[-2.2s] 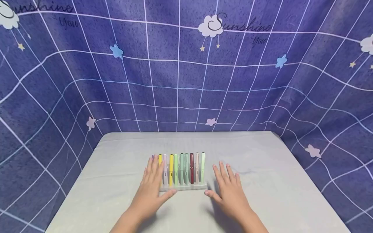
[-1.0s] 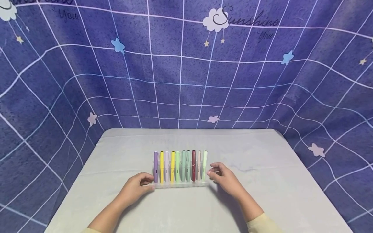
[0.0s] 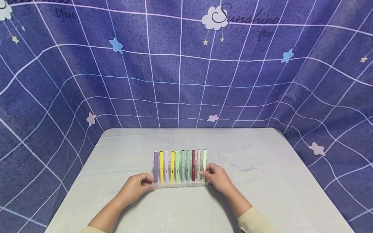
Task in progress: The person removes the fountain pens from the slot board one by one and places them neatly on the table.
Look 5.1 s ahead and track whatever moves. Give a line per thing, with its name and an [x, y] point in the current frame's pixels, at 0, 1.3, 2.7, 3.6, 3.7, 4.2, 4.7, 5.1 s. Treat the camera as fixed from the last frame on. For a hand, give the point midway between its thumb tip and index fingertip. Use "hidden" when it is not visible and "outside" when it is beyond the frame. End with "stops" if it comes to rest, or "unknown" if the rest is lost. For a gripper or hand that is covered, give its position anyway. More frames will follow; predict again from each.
pale mint fountain pen: [205, 164] [216, 164] [211, 172] [211, 167] stops
pale pink fountain pen: [199, 164] [199, 164] [199, 164] [199, 163] [199, 161] [205, 164] [215, 165] [216, 171]
right hand: [199, 173] [210, 169] [207, 171] [194, 169] [195, 168] [200, 168] [210, 168] [212, 173]

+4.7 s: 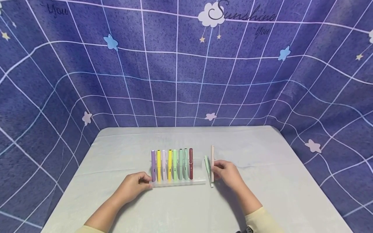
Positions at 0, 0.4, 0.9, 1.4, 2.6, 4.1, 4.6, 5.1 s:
pale pink fountain pen: [213, 164] [214, 169] [213, 171] [212, 172] [213, 166] stops
dark red fountain pen: [191, 164] [191, 164] [191, 164] [191, 164] [191, 164] [202, 165] [212, 164] [218, 169]
right hand: [208, 167] [209, 172] [208, 175] [209, 174] [188, 169] [197, 169] [206, 167] [213, 171]

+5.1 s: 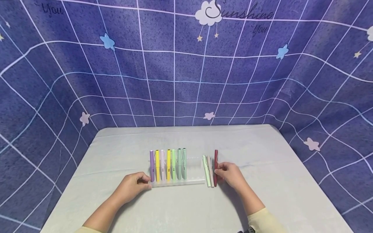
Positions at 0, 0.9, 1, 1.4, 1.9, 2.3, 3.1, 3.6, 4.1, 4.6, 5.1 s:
sage green fountain pen: [185, 164] [185, 164] [185, 164] [185, 164] [185, 164] [184, 164] [187, 164] [193, 166] [200, 165] [212, 162] [219, 169]
right hand: [211, 171] [211, 173] [211, 173] [208, 165] [183, 169] [180, 170] [183, 168] [188, 168] [196, 168] [208, 164] [215, 171]

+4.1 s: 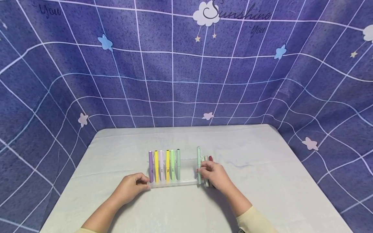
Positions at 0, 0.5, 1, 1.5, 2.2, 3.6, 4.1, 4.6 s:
sage green fountain pen: [199, 166] [211, 162] [218, 170] [217, 172] [217, 172] [217, 167] stops
right hand: [195, 168] [207, 164] [214, 171] [213, 173] [214, 173] [174, 171] [174, 168] [175, 164]

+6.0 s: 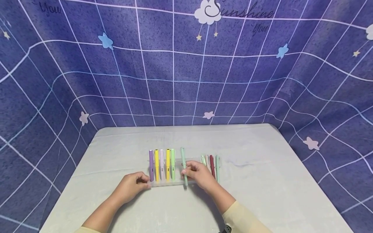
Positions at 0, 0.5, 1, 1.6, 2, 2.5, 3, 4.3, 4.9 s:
sage green fountain pen: [184, 168] [193, 168] [202, 167] [219, 165] [224, 170] [223, 171] [222, 170] [220, 166] [220, 166]
right hand: [178, 169] [187, 170] [197, 169] [214, 165] [219, 172] [218, 172] [218, 172] [175, 168] [168, 171]

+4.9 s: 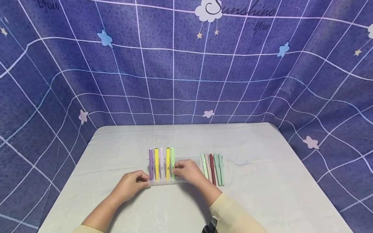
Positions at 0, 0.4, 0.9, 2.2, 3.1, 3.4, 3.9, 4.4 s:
lime green fountain pen: [173, 163] [173, 163] [172, 162] [189, 165] [203, 163] [208, 163] [214, 163] [223, 163]
right hand: [168, 170] [168, 170] [168, 168] [184, 171] [198, 167] [203, 167] [210, 167] [218, 166]

